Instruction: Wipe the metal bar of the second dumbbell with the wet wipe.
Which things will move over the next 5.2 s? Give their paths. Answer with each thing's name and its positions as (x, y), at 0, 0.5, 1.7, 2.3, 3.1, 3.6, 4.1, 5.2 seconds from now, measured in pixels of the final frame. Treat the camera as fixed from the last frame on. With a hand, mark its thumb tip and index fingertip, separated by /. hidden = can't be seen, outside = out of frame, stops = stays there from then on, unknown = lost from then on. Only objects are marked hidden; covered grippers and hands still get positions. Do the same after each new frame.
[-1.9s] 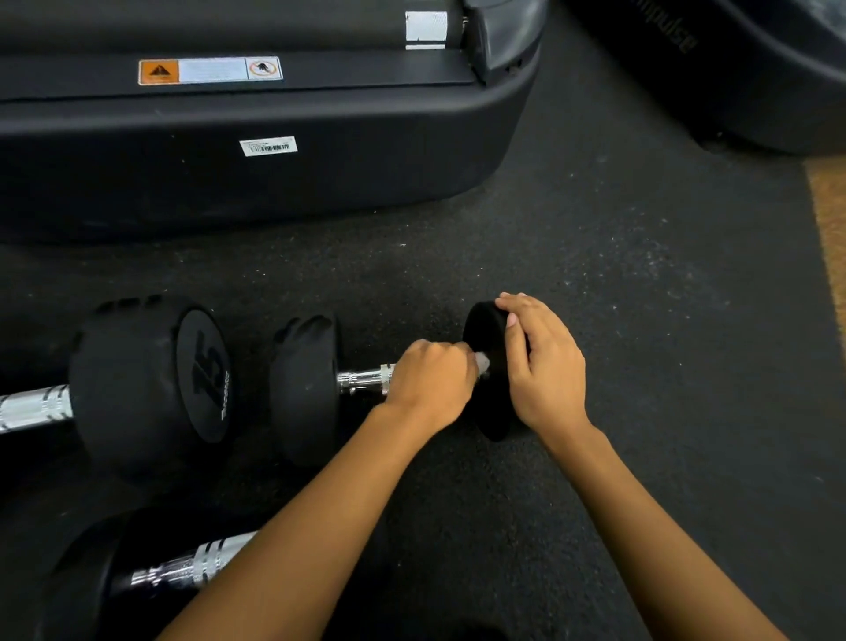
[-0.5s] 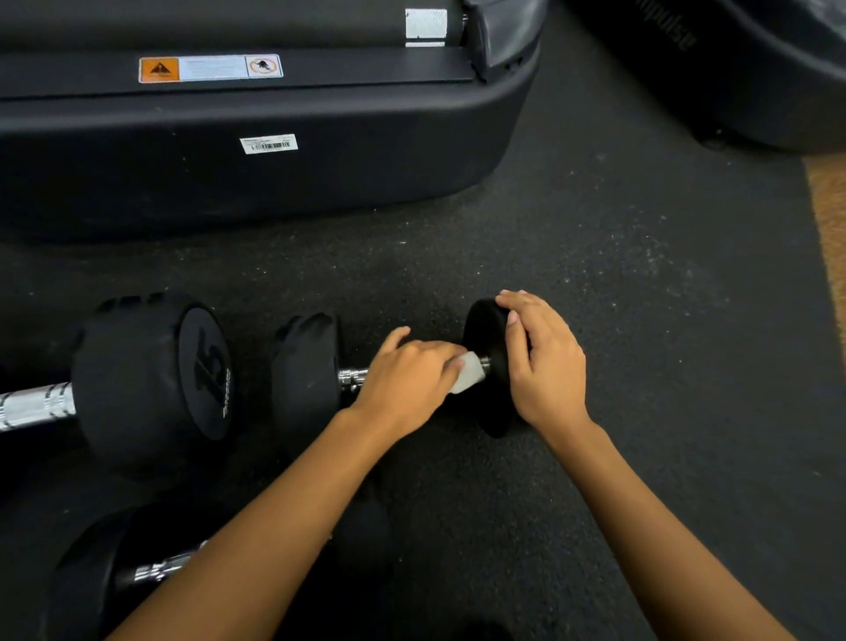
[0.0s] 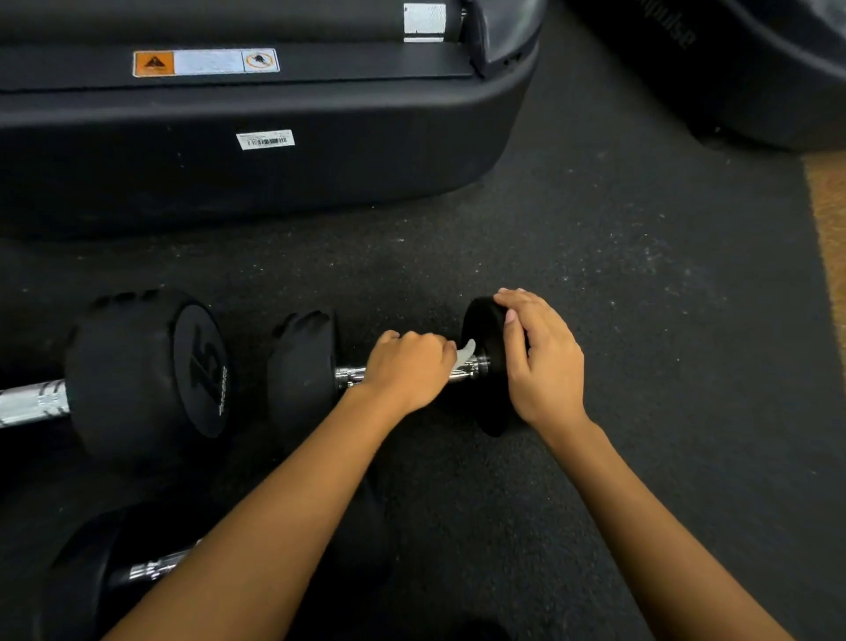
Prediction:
white wet wipe: (464, 354) (473, 374) (473, 372) (476, 371) (449, 352) (475, 359) (461, 372) (450, 354)
left hand: (448, 334)/(441, 354) (469, 377)/(473, 355) (465, 380)/(462, 358) (460, 392)/(467, 362) (435, 332)/(422, 349) (465, 345)/(460, 338) (443, 398)/(454, 370) (437, 339)/(427, 354)

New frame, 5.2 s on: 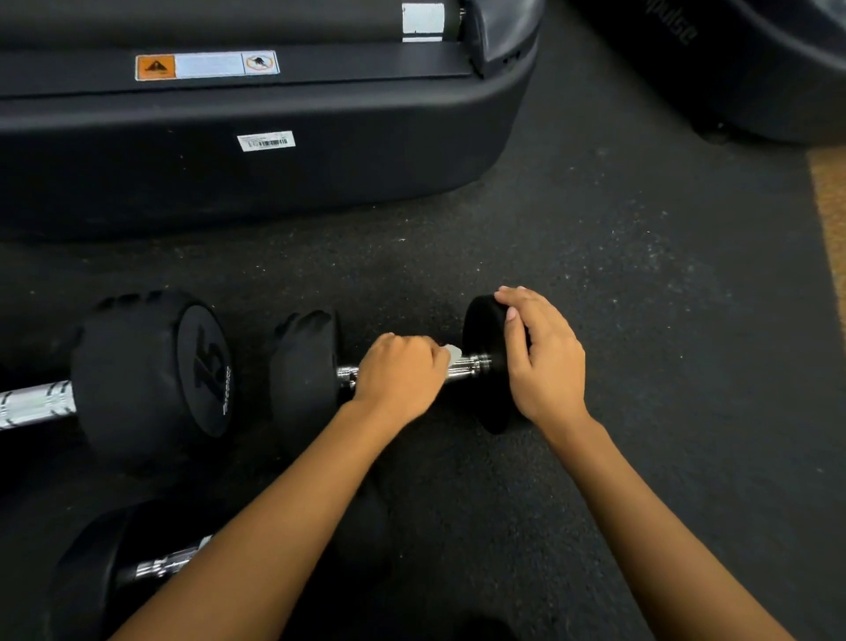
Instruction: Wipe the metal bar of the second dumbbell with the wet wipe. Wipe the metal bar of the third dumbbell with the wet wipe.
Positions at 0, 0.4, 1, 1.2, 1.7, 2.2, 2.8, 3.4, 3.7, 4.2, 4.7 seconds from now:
white wet wipe: (452, 353) (458, 354) (480, 355) (469, 368) (455, 372) (462, 377) (276, 451) (171, 568) (183, 567) (175, 575) (173, 584)
left hand: (438, 337)/(429, 353) (445, 339)/(433, 351) (471, 341)/(460, 349) (470, 362)/(467, 339) (441, 391)/(454, 367) (447, 386)/(460, 363) (293, 460)/(296, 440) (51, 561)/(99, 524) (99, 525)/(144, 499) (98, 519)/(134, 495) (102, 514)/(141, 495)
right hand: (517, 309)/(497, 292) (517, 309)/(497, 292) (517, 307)/(499, 292) (517, 309)/(500, 292) (516, 307)/(499, 290) (514, 306)/(495, 288) (318, 407)/(305, 456) (198, 542)/(172, 514) (202, 549)/(188, 529) (157, 564)/(180, 539) (166, 564)/(180, 543)

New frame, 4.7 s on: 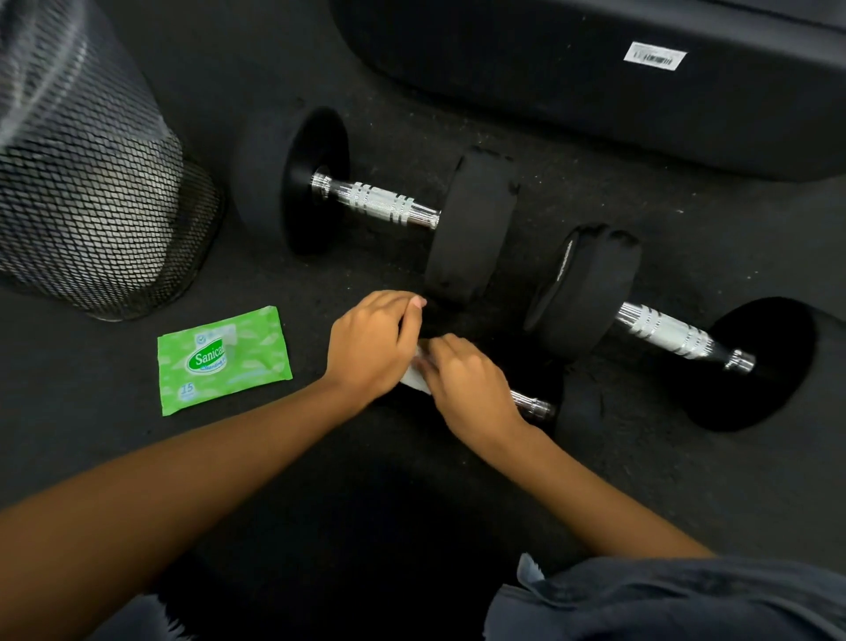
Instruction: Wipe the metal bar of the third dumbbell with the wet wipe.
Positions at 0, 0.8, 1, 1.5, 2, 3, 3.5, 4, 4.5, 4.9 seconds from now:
white wet wipe: (415, 375) (426, 376) (432, 375) (432, 376) (430, 374) (435, 372) stops
right hand: (420, 359)/(426, 352) (429, 365)/(430, 342) (452, 405)/(443, 373) (452, 403)/(443, 362) (445, 395)/(440, 354) (432, 378)/(438, 348) (440, 389)/(440, 370) (434, 383)/(452, 356) (431, 362)/(437, 340) (436, 379)/(436, 344)

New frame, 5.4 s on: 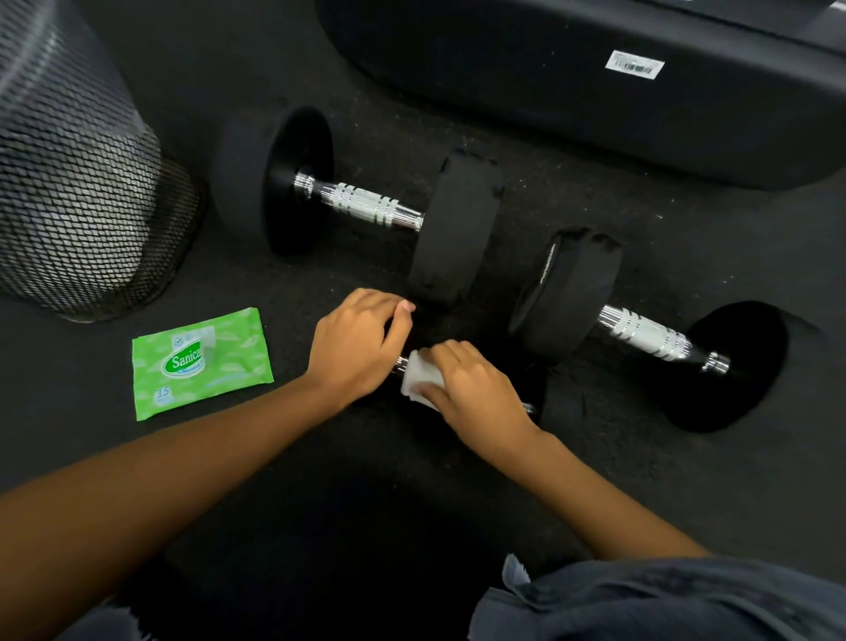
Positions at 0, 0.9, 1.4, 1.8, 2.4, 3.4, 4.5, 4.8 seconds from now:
white wet wipe: (422, 378) (419, 377) (411, 368) (419, 377) (422, 382) (401, 372) (408, 369) (409, 371)
right hand: (418, 386)/(423, 353) (421, 386)/(418, 343) (409, 364)/(413, 348) (449, 414)/(429, 360) (431, 407)/(431, 368) (398, 356)/(405, 366) (425, 397)/(423, 376) (408, 358)/(410, 339)

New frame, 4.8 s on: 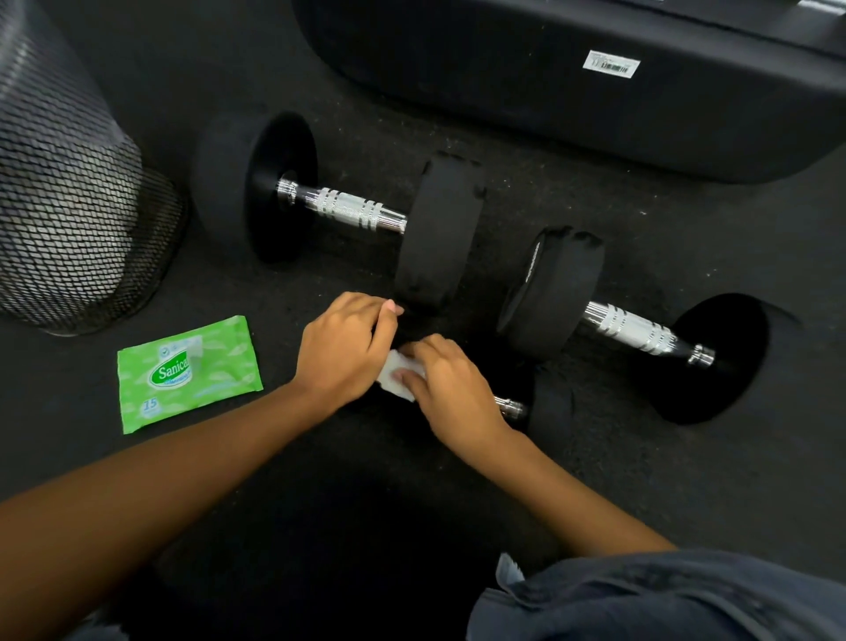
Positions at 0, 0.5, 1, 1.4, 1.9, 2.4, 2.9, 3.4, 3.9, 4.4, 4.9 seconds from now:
white wet wipe: (399, 374) (400, 373) (395, 373) (399, 372) (421, 379) (409, 377) (392, 378) (417, 384) (430, 397) (462, 399) (475, 405)
left hand: (389, 302)/(400, 309) (390, 303)/(399, 310) (391, 302)/(400, 309) (390, 301)/(399, 308) (391, 300)/(400, 308) (393, 302)/(401, 309) (392, 300)/(401, 310) (394, 300)/(401, 307) (436, 349)/(440, 340) (459, 390)/(460, 375) (476, 406)/(470, 381)
right hand: (397, 362)/(399, 342) (397, 360)/(404, 344) (405, 393)/(402, 375) (408, 396)/(409, 374) (423, 365)/(419, 346) (405, 367)/(407, 348) (389, 377)/(398, 350) (420, 396)/(420, 365) (449, 411)/(443, 381) (559, 390)/(551, 364) (564, 393)/(550, 363)

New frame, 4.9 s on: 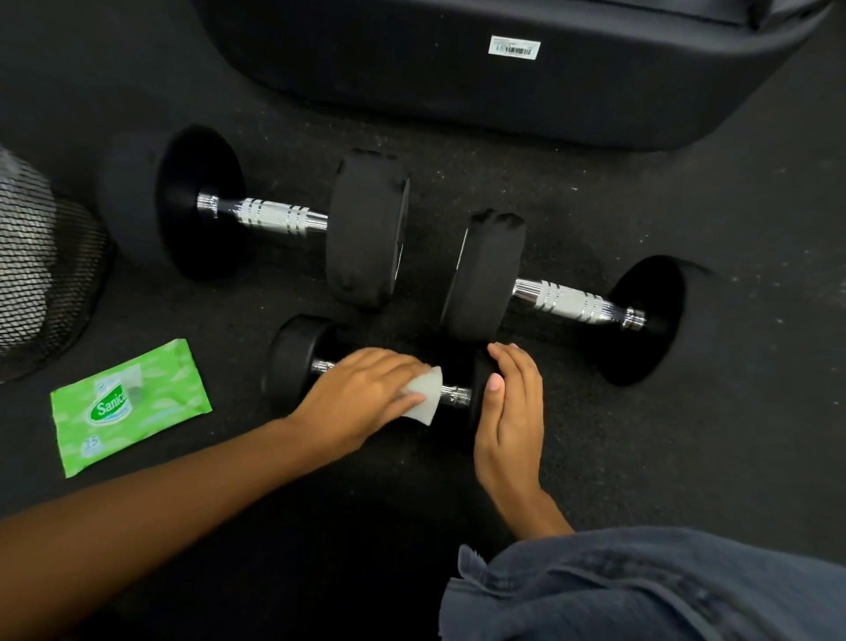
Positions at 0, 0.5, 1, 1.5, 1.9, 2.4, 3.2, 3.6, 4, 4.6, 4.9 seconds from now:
white wet wipe: (424, 395) (435, 395) (433, 394) (459, 389) (454, 402) (454, 403) (455, 388) (454, 386) (444, 389) (428, 391) (449, 395)
left hand: (423, 395)/(418, 373) (431, 392)/(428, 379) (441, 381)/(440, 364) (459, 367)/(444, 370) (453, 405)/(449, 393) (454, 396)/(455, 377) (456, 373)/(455, 375) (459, 372)/(449, 377) (455, 382)/(453, 372) (433, 404)/(439, 373) (456, 394)/(464, 369)

